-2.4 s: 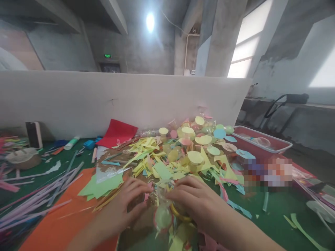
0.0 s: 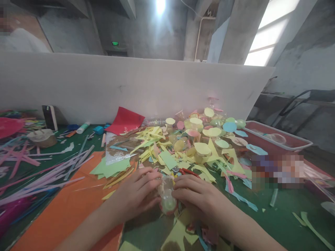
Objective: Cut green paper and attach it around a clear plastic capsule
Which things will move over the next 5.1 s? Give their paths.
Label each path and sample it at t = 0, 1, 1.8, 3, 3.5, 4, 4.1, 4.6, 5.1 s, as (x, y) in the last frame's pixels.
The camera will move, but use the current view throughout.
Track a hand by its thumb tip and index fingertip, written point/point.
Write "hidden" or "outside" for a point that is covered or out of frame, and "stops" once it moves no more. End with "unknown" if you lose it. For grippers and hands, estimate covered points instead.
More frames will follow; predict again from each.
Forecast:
pink hot glue gun: (209, 234) (209, 234) (209, 234) (229, 219) (251, 188) (263, 198) stops
left hand: (158, 194)/(165, 185) (155, 188)/(165, 186) (157, 192)/(166, 188) (148, 183)/(157, 178) (145, 176)/(155, 171) unknown
right hand: (181, 196)/(170, 201) (180, 198)/(171, 200) (178, 197)/(173, 200) (238, 234)/(233, 212) (258, 195)/(258, 186) (228, 170)/(218, 170) (204, 168)/(197, 170) (188, 171)/(186, 175) (184, 171)/(183, 174)

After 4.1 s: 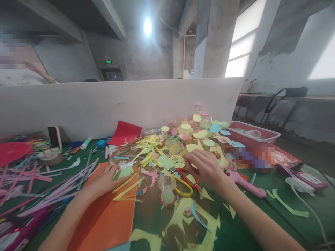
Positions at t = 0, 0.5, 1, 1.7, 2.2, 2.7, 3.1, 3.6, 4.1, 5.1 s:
light green paper piece: (125, 172) (126, 173) (124, 173) (122, 170) (158, 153) (169, 160) (173, 161) (170, 166) (172, 166) (181, 152)
left hand: (124, 176)/(120, 171) (122, 175)/(122, 174) (118, 173)/(118, 175) (122, 160)/(122, 161) (146, 144)/(148, 139) (155, 154)/(154, 147) (162, 157)/(161, 151) (156, 158)/(157, 154) (160, 163)/(160, 164) (176, 144)/(175, 147)
right hand: (189, 161)/(186, 164) (181, 167)/(180, 171) (179, 168)/(178, 171) (177, 166)/(177, 169) (178, 164)/(171, 153) (174, 169)/(168, 162) (176, 164)/(172, 163) (176, 162)/(173, 167) (176, 160)/(178, 169) (188, 157)/(179, 148)

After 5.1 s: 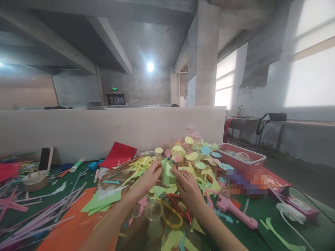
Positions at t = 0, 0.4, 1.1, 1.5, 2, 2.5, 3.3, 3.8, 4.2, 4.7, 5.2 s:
light green paper piece: (168, 173) (164, 172) (169, 173) (171, 172) (171, 174) (173, 177) (173, 178) (172, 180) (170, 189) (168, 186) (169, 188)
left hand: (167, 166)/(166, 169) (166, 167)/(165, 167) (171, 176)/(170, 168) (171, 176)/(168, 181) (170, 178)/(164, 185) (172, 180)/(167, 189) (172, 182)/(168, 188) (173, 183)/(167, 188) (173, 176)/(170, 181) (170, 172)/(168, 180) (171, 173)/(171, 179)
right hand: (178, 180)/(169, 170) (175, 183)/(165, 173) (171, 178)/(169, 180) (173, 176)/(173, 180) (173, 177)/(172, 181) (174, 177)/(176, 183) (172, 179)/(174, 184) (174, 176)/(175, 180) (169, 181)/(171, 186) stops

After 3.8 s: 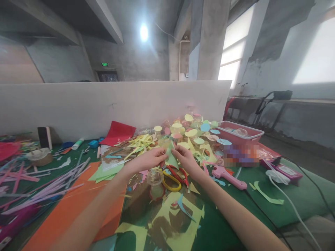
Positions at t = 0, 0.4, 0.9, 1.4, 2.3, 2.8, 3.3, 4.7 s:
light green paper piece: (170, 153) (168, 161) (166, 158) (167, 160) (159, 150) (160, 155) (160, 151) (164, 153)
left hand: (171, 156)/(165, 160) (170, 149)/(167, 154) (167, 146)/(166, 153) (168, 147)/(169, 153) (154, 136)/(157, 140) (160, 142)/(158, 146) (159, 141)/(157, 146) (164, 147)/(165, 143)
right hand: (171, 150)/(172, 154) (167, 154)/(168, 159) (165, 154)/(169, 159) (166, 154)/(169, 159) (168, 153)/(172, 162) (167, 153)/(173, 164) (172, 155)/(167, 151) (172, 158)/(165, 155)

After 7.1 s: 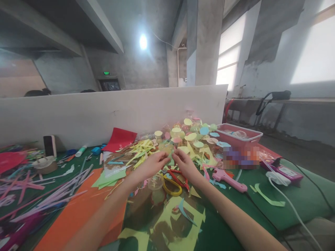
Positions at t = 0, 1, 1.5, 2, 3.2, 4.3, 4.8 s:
light green paper piece: (171, 155) (169, 153) (168, 153) (166, 156) (144, 159) (140, 156) (141, 154)
scissors with yellow and red handles: (173, 182) (173, 182) (173, 182) (173, 182) (169, 181) (171, 168) (173, 164)
left hand: (171, 159)/(168, 163) (168, 155)/(167, 158) (170, 159)/(168, 161) (169, 164)/(165, 165) (149, 163)/(144, 165) (143, 158)/(139, 157) (144, 158)/(141, 160)
right hand: (172, 153)/(175, 160) (168, 156)/(174, 165) (168, 159)/(172, 166) (167, 160)/(171, 168) (172, 179)/(172, 176) (162, 171)/(168, 169) (167, 157)/(170, 166)

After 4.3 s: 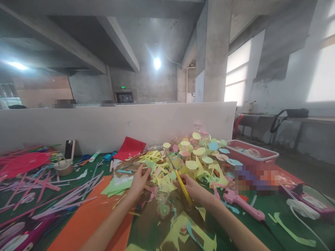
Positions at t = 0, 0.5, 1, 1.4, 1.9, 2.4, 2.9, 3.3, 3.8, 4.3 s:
light green paper piece: (150, 166) (151, 164) (151, 163) (154, 163) (156, 162) (154, 162) (158, 164) (157, 166) (159, 166) (161, 168)
scissors with yellow and red handles: (180, 181) (183, 178) (181, 183) (179, 187) stops
left hand: (153, 168)/(149, 167) (154, 168)/(150, 170) (153, 166)/(150, 170) (156, 168)/(155, 170) (158, 168)/(156, 170) (157, 167)/(156, 172) (161, 170)/(159, 175) stops
right hand: (171, 183)/(176, 183) (177, 169)/(179, 180) unknown

